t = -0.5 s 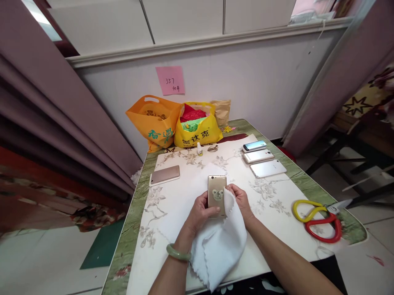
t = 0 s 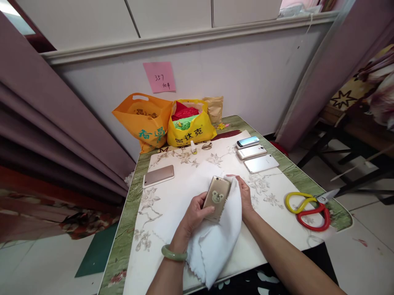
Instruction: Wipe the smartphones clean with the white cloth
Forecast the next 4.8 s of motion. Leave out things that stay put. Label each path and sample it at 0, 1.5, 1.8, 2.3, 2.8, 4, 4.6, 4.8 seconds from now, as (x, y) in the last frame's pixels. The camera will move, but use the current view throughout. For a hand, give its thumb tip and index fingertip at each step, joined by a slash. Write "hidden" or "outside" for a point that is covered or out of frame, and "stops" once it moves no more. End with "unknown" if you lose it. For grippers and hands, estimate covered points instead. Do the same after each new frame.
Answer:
gold smartphone with ring holder: (217, 198) (197, 186) (200, 192) (201, 192) (202, 191) (209, 205) (207, 203) (206, 202)
left hand: (216, 209)/(218, 198) (197, 188)/(194, 181) (197, 189)/(197, 185) (199, 189)/(199, 184) (201, 191)/(201, 185) (210, 197)/(212, 198) (206, 195)/(210, 195) (206, 195)/(209, 195)
right hand: (234, 179)/(226, 181) (222, 186)/(218, 186) (246, 181)/(235, 178) (216, 193)/(218, 191) (212, 195)/(217, 193) (216, 193)/(209, 189) (218, 191)/(212, 188) (217, 193)/(212, 191)

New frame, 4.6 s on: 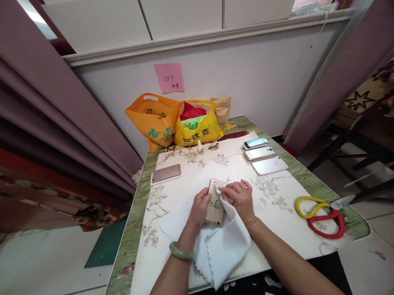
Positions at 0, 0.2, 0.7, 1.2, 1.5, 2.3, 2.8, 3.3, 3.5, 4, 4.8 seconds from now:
gold smartphone with ring holder: (215, 202) (214, 201) (214, 201) (208, 192) (204, 185) (205, 187) (212, 195) (217, 202) (218, 202) (219, 202) (213, 197)
left hand: (214, 194)/(217, 194) (214, 194)/(217, 194) (212, 193)/(215, 192) (205, 188)/(205, 185) (206, 189)/(200, 182) (205, 189)/(203, 183) (206, 187)/(211, 192) (210, 189)/(218, 199) (210, 190)/(218, 201) (216, 192)/(216, 201) (207, 188)/(210, 193)
right hand: (226, 191)/(220, 187) (225, 192)/(219, 190) (228, 189)/(223, 184) (222, 201)/(216, 200) (220, 198)/(215, 196) (225, 192)/(220, 189) (230, 189)/(226, 183) (224, 193)/(217, 190) (225, 193)/(217, 188) (226, 191)/(220, 185) (225, 195)/(219, 192)

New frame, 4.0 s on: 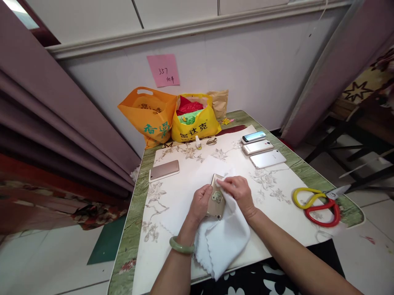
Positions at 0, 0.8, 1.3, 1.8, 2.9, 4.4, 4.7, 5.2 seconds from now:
gold smartphone with ring holder: (217, 197) (211, 191) (210, 188) (205, 185) (212, 187) (217, 181) stops
white cloth with zigzag edge: (220, 234) (220, 232) (219, 235) (218, 230) (219, 222) (222, 209) stops
left hand: (214, 187)/(214, 196) (205, 183)/(208, 188) (205, 183)/(208, 188) (199, 182)/(202, 184) (205, 181)/(209, 181) (219, 186)/(216, 179) stops
right hand: (224, 186)/(217, 180) (223, 189)/(217, 187) (217, 203)/(209, 203) (226, 185)/(223, 182) (229, 179)/(227, 175) (222, 175)/(218, 173) (224, 170)/(217, 168) (217, 171)/(211, 169)

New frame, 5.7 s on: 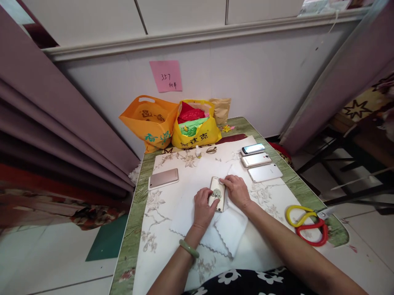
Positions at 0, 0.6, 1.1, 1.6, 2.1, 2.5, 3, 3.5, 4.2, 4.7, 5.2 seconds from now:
left hand: (217, 199)/(214, 195) (216, 197)/(215, 194) (208, 201)/(214, 194) (208, 200)/(214, 194) (208, 200)/(215, 194) (208, 199)/(214, 194) (219, 200)/(215, 192) (223, 204)/(214, 189) (208, 199)/(222, 184) (223, 200)/(212, 181) (222, 201)/(214, 182)
right hand: (224, 186)/(217, 183) (228, 193)/(220, 189) (228, 207)/(218, 205) (229, 202)/(219, 199) (229, 195)/(221, 190) (230, 192)/(223, 190) (229, 191)/(227, 189) (232, 188)/(231, 188) (237, 192)/(235, 190) (232, 193)/(228, 192) (233, 196)/(225, 192)

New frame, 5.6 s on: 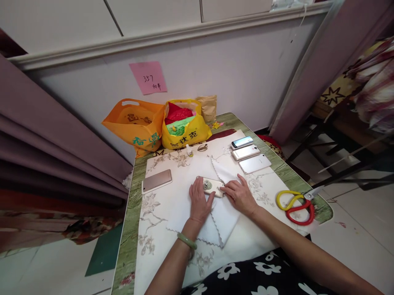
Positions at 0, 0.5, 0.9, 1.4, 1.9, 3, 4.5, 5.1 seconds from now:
left hand: (212, 191)/(204, 180) (204, 183)/(207, 182) (207, 181)/(211, 181) (209, 189)/(210, 182) (209, 189)/(209, 180) (202, 187)/(206, 184) (200, 189)/(202, 181) (199, 189)/(201, 181)
right hand: (228, 190)/(221, 187) (229, 190)/(225, 186) (232, 189)/(227, 186) (228, 198)/(221, 196) (221, 179)/(214, 177) (217, 195)/(213, 193) (219, 196)/(210, 192) (221, 200)/(210, 196)

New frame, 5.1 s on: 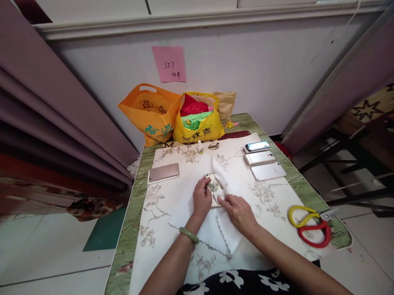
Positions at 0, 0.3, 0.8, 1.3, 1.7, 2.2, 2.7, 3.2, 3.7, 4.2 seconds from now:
right hand: (229, 204)/(218, 197) (217, 206)/(209, 206) (226, 198)/(218, 192) (225, 198)/(216, 190) (224, 190)/(215, 181) (224, 192)/(216, 183) (223, 192)/(216, 183) (225, 198)/(215, 189) (218, 196)/(210, 187) (217, 197)/(210, 187)

